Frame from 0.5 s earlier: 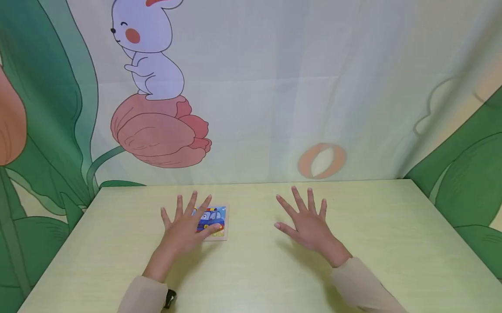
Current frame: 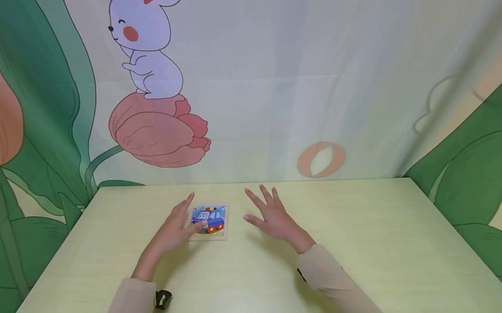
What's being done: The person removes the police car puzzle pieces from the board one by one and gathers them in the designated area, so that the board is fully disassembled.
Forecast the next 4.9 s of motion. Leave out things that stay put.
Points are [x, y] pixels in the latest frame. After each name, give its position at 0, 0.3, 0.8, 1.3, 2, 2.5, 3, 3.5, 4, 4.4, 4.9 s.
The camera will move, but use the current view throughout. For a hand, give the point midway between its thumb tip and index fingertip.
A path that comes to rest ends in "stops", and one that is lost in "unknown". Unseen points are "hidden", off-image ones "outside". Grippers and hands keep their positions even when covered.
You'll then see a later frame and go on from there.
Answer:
light blue corner puzzle piece with yellow mark: [198, 211] [198, 211] [198, 211] [198, 211] [198, 212] [198, 210] [197, 210] [199, 207] [249, 194] [299, 202] [333, 223]
left hand: [204, 203] [195, 205] [196, 215] [196, 220] stops
right hand: [246, 199] [230, 198] [212, 200] [203, 204] [202, 208] [203, 208] [200, 208] [204, 202] [249, 191] [295, 199] [326, 216]

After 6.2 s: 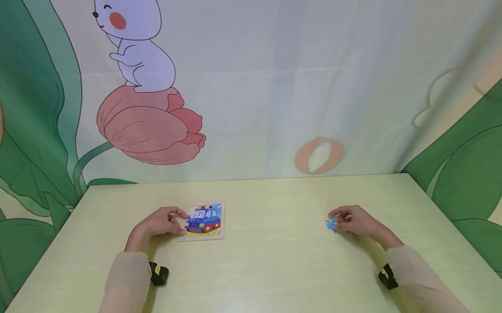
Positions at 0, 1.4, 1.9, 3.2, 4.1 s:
right hand: [325, 216] [210, 203] [206, 206] stops

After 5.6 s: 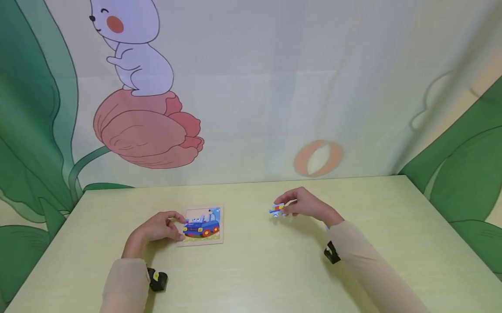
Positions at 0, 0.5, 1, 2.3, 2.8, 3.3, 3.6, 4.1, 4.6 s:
puzzle piece with police siren lights: [278, 210] [331, 214] [346, 223] stops
right hand: [276, 204] [327, 206] [340, 215] [339, 220] [339, 220] [338, 220] [329, 211] [268, 209] [226, 207]

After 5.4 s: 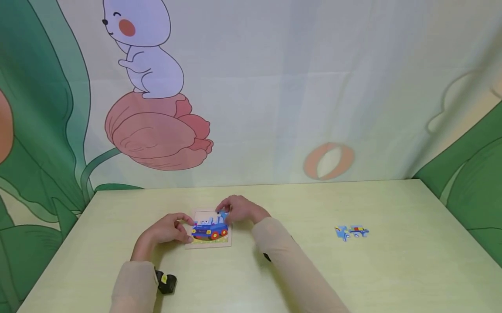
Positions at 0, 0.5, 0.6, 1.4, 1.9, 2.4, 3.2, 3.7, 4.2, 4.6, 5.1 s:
light blue sky corner puzzle piece: [223, 216] [222, 213] [223, 213] [222, 213] [223, 212] [260, 210] [365, 221] [379, 230] [377, 231] stops
right hand: [223, 213] [223, 213] [223, 213] [223, 212] [224, 211] [259, 206] [354, 214] [367, 222] [364, 224] stops

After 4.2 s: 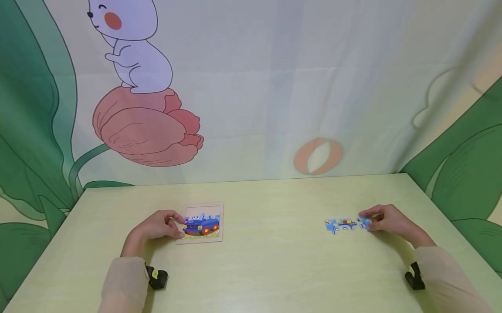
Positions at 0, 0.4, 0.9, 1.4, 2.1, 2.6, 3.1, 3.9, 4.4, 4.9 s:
right hand: [354, 217] [352, 217] [350, 218] [344, 208] [249, 207] [205, 213] [197, 217] [197, 218] [195, 217] [205, 211]

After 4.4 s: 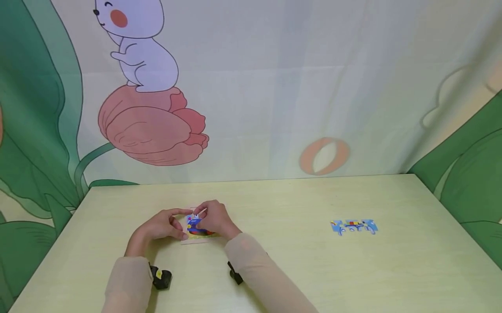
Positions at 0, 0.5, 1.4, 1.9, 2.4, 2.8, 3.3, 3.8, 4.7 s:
puzzle piece with blue car hood: [193, 221] [203, 215] [297, 230] [337, 237] [343, 242] stops
right hand: [200, 216] [210, 211] [295, 221] [334, 228] [338, 232] [338, 233] [336, 235] [336, 234] [230, 212]

